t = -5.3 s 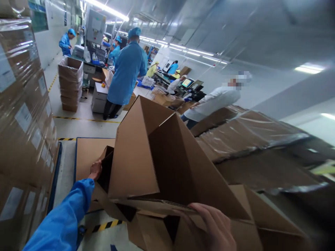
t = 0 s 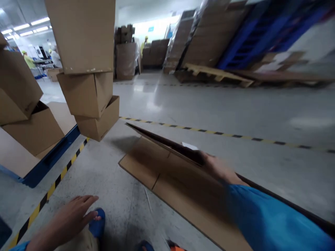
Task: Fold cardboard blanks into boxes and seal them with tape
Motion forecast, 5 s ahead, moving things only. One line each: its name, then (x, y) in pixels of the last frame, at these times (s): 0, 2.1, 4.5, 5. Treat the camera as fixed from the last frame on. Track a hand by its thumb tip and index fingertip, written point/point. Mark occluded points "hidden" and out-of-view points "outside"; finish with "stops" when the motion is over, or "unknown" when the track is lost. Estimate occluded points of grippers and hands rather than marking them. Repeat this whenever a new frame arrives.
cardboard box blank with flaps: (181, 151) (62, 202) (89, 184) (76, 194)
left hand: (97, 213)/(100, 199) outside (47, 194)/(61, 180) unknown
right hand: (205, 163)/(194, 153) (182, 145)/(190, 135) (110, 192)/(109, 180) (143, 213)/(135, 205)

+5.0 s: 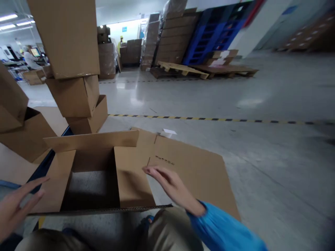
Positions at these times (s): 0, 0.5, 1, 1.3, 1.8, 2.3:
cardboard box blank with flaps: (94, 174) (94, 187) (94, 183) (92, 179) (90, 178) (97, 189)
right hand: (146, 172)/(139, 173) (108, 208)/(118, 203) (104, 179)/(111, 186) (107, 178)/(108, 167) (94, 132)/(95, 128) (94, 153)/(94, 151)

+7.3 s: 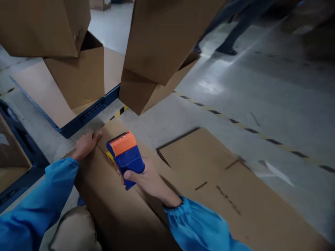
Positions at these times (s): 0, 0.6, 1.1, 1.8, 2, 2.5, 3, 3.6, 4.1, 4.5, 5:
cardboard box blank with flaps: (123, 192) (132, 191) (122, 171) (118, 164) (118, 164) (118, 164) (118, 164) (119, 159) (120, 155) (124, 156) (123, 160)
orange and blue tape dispenser: (126, 156) (105, 150) (97, 146) (102, 145) (105, 152) (106, 154) (105, 153) (106, 152) (141, 199) (146, 206) (141, 201)
left hand: (102, 133)/(97, 138) (94, 136)/(95, 137) (90, 121)/(95, 132) (95, 117)/(97, 121) (89, 115)/(92, 115) (89, 120)/(91, 118) (94, 128)/(94, 128) unknown
right hand: (121, 175)/(122, 171) (99, 157)/(107, 162) (90, 151)/(102, 159) (94, 147)/(101, 161) (96, 154)/(105, 169) (96, 154)/(105, 170) (95, 151)/(104, 167) (95, 151)/(103, 165) (132, 198)/(146, 221) (138, 206)/(152, 227) (133, 196)/(145, 213)

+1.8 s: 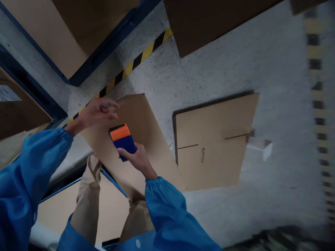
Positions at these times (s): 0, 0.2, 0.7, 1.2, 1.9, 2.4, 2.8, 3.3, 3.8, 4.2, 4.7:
cardboard box blank with flaps: (133, 146) (133, 146) (133, 146) (133, 146) (135, 142) (136, 139) (139, 138) (137, 138) (140, 129) (146, 134) (144, 136)
orange and blue tape dispenser: (122, 140) (125, 146) (125, 147) (124, 145) (125, 144) (145, 173) (147, 173) (144, 169) (148, 169) (172, 209) (182, 220)
left hand: (119, 115)/(118, 107) (108, 103)/(110, 93) (104, 96)/(105, 86) (109, 101)/(107, 93) unknown
right hand: (116, 150)/(121, 153) (119, 156)/(124, 159) (118, 153)/(123, 158) (116, 148)/(123, 155) (116, 146)/(122, 153) (140, 175)/(145, 184) (142, 176)/(147, 183) (140, 169)/(145, 174) (145, 172)/(147, 174) (168, 213)/(169, 209) (179, 225)/(180, 224)

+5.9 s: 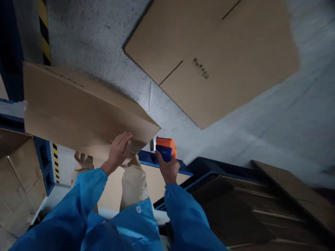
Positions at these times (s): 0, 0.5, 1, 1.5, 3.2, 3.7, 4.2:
cardboard box blank with flaps: (86, 115) (84, 121) stops
orange and blue tape dispenser: (165, 149) (92, 176) (64, 175) (53, 171) hidden outside (15, 27)
left hand: (131, 141)/(135, 132) (66, 168)/(77, 164) (40, 165)/(58, 166) (38, 158)/(49, 158) (29, 145)/(34, 145) (36, 140)/(40, 140) (38, 137)/(43, 137)
right hand: (157, 151)/(163, 156) (83, 187)/(93, 177) (56, 187)/(69, 182) (45, 181)/(58, 180) unknown

